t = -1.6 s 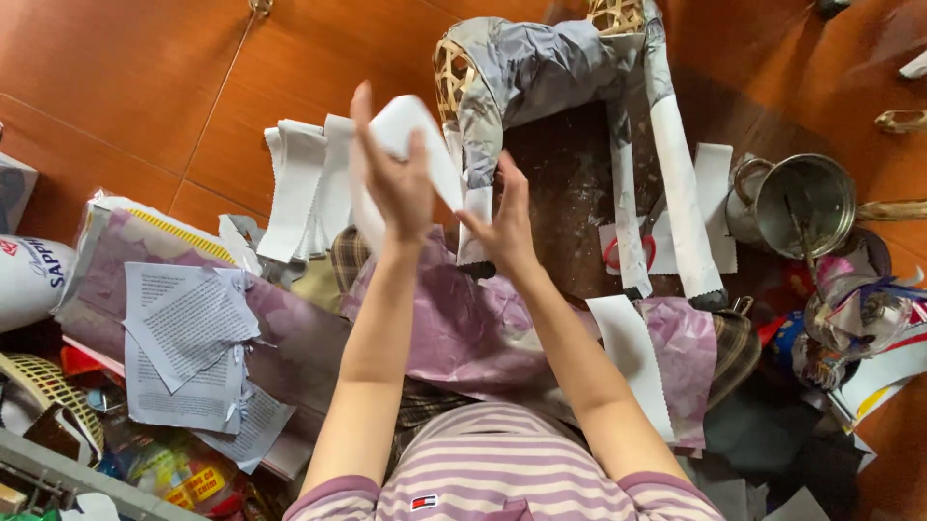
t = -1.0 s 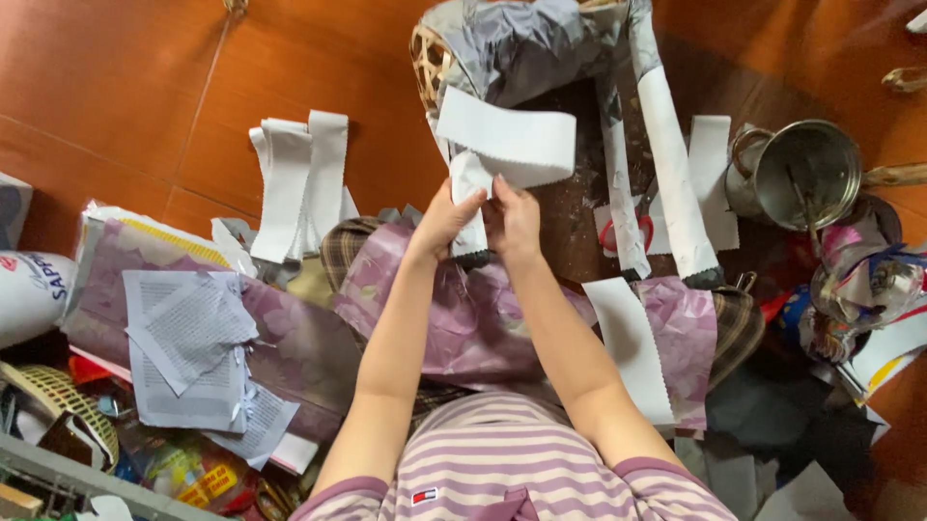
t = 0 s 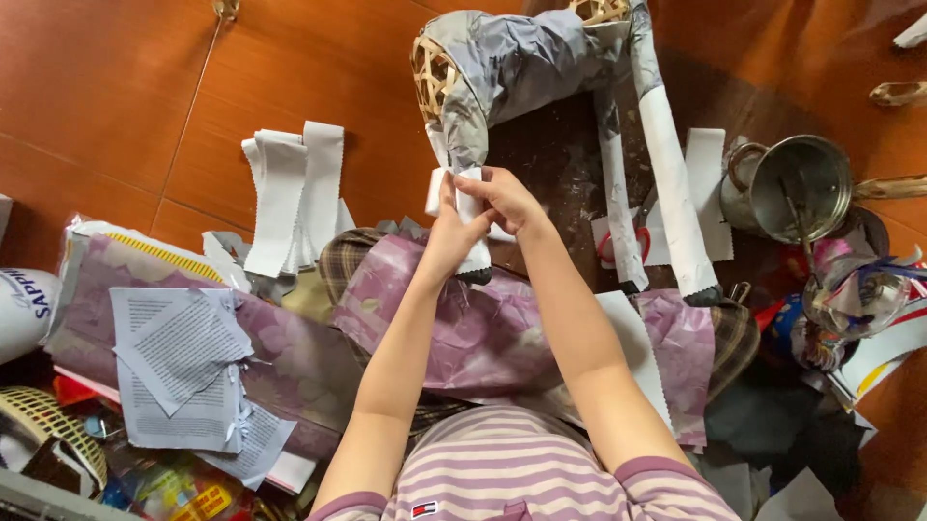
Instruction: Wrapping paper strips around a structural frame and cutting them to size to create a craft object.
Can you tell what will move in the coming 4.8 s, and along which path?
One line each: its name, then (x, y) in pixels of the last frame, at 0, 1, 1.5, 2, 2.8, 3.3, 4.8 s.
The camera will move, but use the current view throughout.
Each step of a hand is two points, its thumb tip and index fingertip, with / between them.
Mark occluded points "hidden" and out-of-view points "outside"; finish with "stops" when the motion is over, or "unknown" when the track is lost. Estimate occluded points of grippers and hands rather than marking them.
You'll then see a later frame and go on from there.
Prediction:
paper-covered bamboo horse frame: (521, 90) (513, 85) (522, 85) (515, 83) (520, 78) (532, 66) (387, 33)
white paper strip: (463, 195) (525, 135) (499, 152) (494, 154) (423, 121) (444, 88) (481, 36)
left hand: (500, 208)/(447, 167) (553, 148)/(543, 79) (487, 170)/(460, 157) (482, 180)/(442, 140) (465, 135)/(415, 96) (457, 94)/(448, 48) (382, 214)/(335, 158)
right hand: (454, 180)/(460, 181) (476, 174)/(508, 164) (519, 153)/(531, 167) (479, 160)/(487, 138) (482, 102)/(466, 129) (491, 169)/(457, 198) (450, 231)/(483, 152)

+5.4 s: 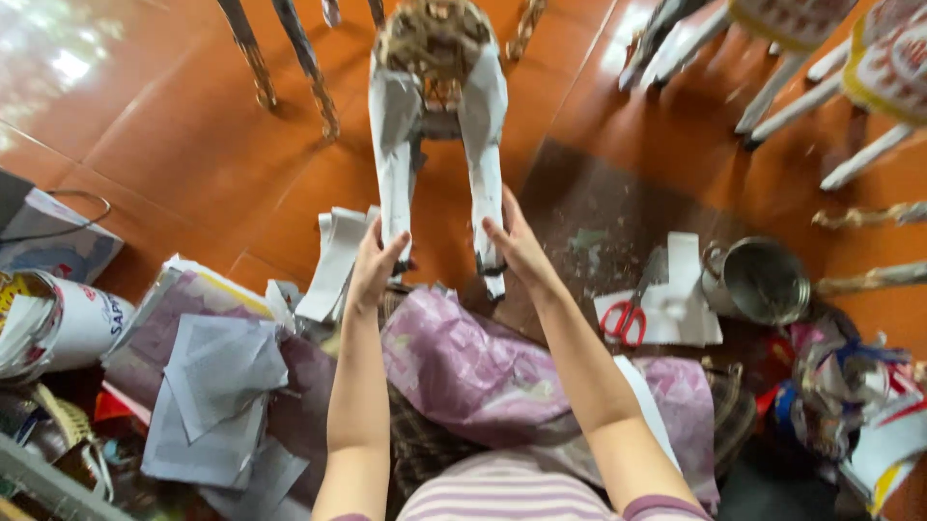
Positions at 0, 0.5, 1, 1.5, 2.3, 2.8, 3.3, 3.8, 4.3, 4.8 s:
paper-covered bamboo horse frame: (437, 94) (493, 132) stops
white paper strip: (485, 104) hidden hidden hidden hidden hidden hidden hidden hidden (483, 77)
white paper strip: (646, 405) (646, 405) (598, 418) (569, 390) (567, 431) (559, 420) (569, 418) (612, 391) (530, 369) (524, 338)
white paper strip: hidden hidden hidden hidden hidden hidden hidden (534, 348) (513, 322) hidden
left hand: (404, 230)/(387, 208) (402, 247)/(407, 263) (545, 352)/(551, 338) (557, 352)/(552, 325) (573, 400)/(602, 353) (565, 385)/(568, 375) (555, 382)/(558, 379) (542, 352)/(536, 359) (540, 321)/(554, 341) (566, 309)/(567, 274)
right hand: (477, 221)/(493, 186) (619, 328)/(623, 315) (608, 390)/(623, 359) (587, 360)/(590, 372) (576, 390)/(576, 378) (576, 383)/(573, 394) (566, 369)/(567, 389) (607, 329)/(608, 345) (413, 478)/(430, 459) (572, 311)/(577, 310)

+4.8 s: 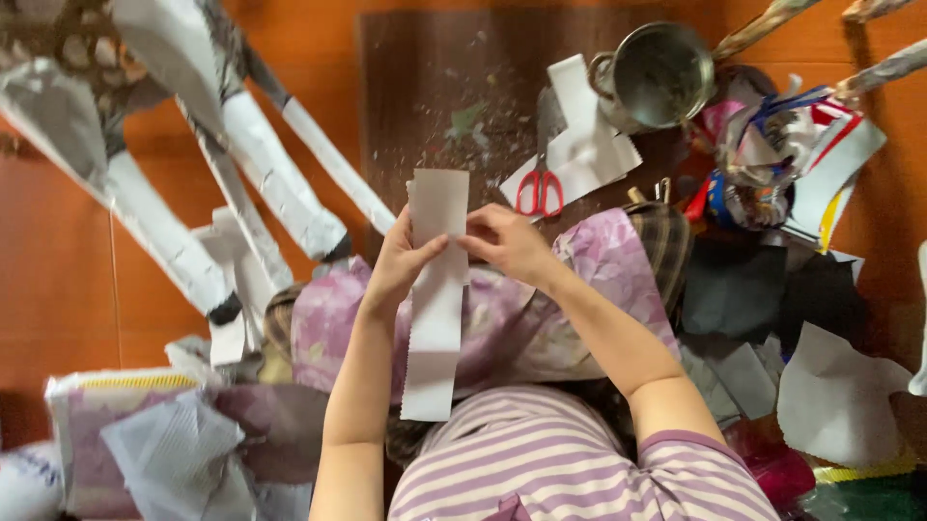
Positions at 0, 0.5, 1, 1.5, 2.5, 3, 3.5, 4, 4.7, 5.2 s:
white paper strip: (437, 282) (447, 170) (450, 170) (442, 171) (433, 155) (436, 151) (452, 168) (451, 175) (462, 197) (509, 176)
wooden glue brush: hidden hidden (711, 110) (569, 142) (478, 249) (506, 215) (432, 109) (437, 113) (673, 115) (673, 115)
left hand: (455, 240)/(441, 201) (451, 227)/(441, 217) (448, 224)/(436, 215) (444, 225)/(434, 213) (434, 208)/(435, 203) (435, 204)/(435, 197) (457, 227)/(461, 221) (454, 234)/(455, 227) (466, 227)/(461, 211) (378, 214)/(395, 204)
right hand: (461, 240)/(469, 232) (623, 97)/(623, 94) (698, 131)/(696, 132) (581, 165)/(571, 146) (522, 287)/(504, 270) (544, 264)/(532, 246) (466, 148)/(453, 130) (471, 155)/(460, 135) (671, 116)/(659, 115) (549, 189)/(546, 174)

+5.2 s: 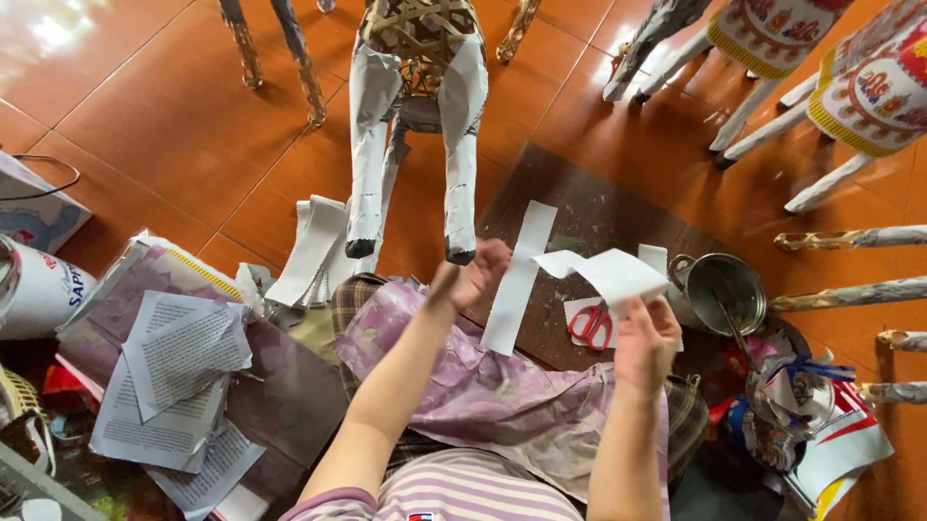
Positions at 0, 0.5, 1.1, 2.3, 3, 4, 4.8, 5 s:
paper-covered bamboo horse frame: (420, 80) (428, 112) (444, 108) (434, 89) (421, 78) (418, 88) (418, 83) (430, 100)
white paper strip: (463, 90) (469, 140) (485, 140) hidden hidden hidden hidden hidden
white paper strip: (605, 272) (540, 281) (502, 210) (440, 139) (445, 124) (458, 113) (459, 109) (469, 133)
left hand: (487, 242)/(502, 244) (433, 268)/(463, 276) (454, 188)/(480, 187) (420, 149)/(431, 162) (433, 133)/(434, 124) (475, 169)/(477, 168) (466, 167)/(473, 160) (461, 189)/(465, 166)
right hand: (630, 299)/(633, 288) (566, 280)/(568, 269) (525, 218)/(524, 209) (448, 137)/(447, 145) (485, 118)/(456, 109) (486, 104)/(477, 119) (506, 116)/(500, 95) (511, 146)/(503, 126)

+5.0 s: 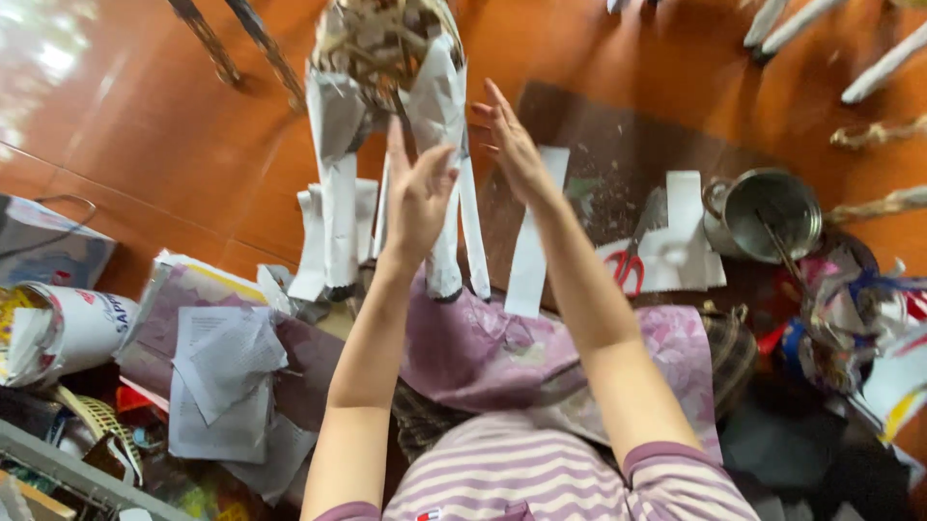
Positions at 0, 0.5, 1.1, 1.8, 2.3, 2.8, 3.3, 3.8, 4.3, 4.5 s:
white paper strip: (530, 253) (544, 214) (566, 227) (562, 233) (556, 220) (546, 216) (550, 209) (558, 222) (498, 269) (360, 339)
wooden glue brush: (779, 246) (779, 246) (779, 246) (778, 245) (593, 185) (570, 293) (626, 307) (761, 262) stops
left hand: (450, 175)/(448, 149) (511, 258)/(502, 252) (546, 271)/(543, 271) (542, 270)/(541, 268) (547, 278)/(542, 270) (532, 280)/(532, 275) (532, 261)/(536, 260) (559, 274)/(560, 250) (452, 265)/(457, 234) (263, 315)/(264, 323)
right hand: (496, 113)/(485, 90) (534, 274)/(531, 267) (728, 250)/(724, 255) (791, 290)/(783, 275) (616, 209)/(608, 198) (596, 332)/(583, 316) (656, 360)/(647, 347) (665, 275)/(664, 270) (571, 339)/(581, 336) (522, 367)/(530, 365)

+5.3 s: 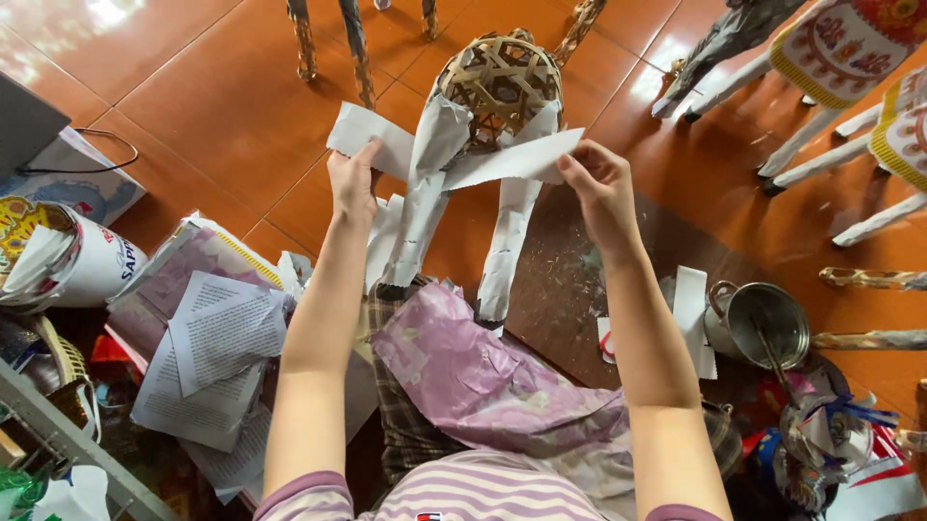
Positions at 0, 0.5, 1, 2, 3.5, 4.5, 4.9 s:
paper-covered bamboo horse frame: (492, 116) (492, 116) (492, 116) (492, 116) (492, 116) (510, 127) (491, 128)
white paper strip: (536, 130) (536, 130) (536, 130) (536, 130) (536, 130) (551, 157) (526, 165)
white paper strip: (471, 166) (480, 164) (483, 162) (460, 141) (455, 148) (453, 148) (432, 150)
left hand: (382, 141)/(366, 134) (432, 147)/(428, 155) (450, 161)/(462, 150) (448, 132)/(446, 135) (450, 113)/(457, 100) (417, 236)/(420, 217) (419, 285)/(408, 237)
right hand: (558, 154)/(558, 164) (535, 157)/(534, 162) (534, 172)/(531, 180) (483, 123)/(471, 121) (476, 154)/(482, 147) (495, 213)/(496, 189) (483, 312)/(526, 253)

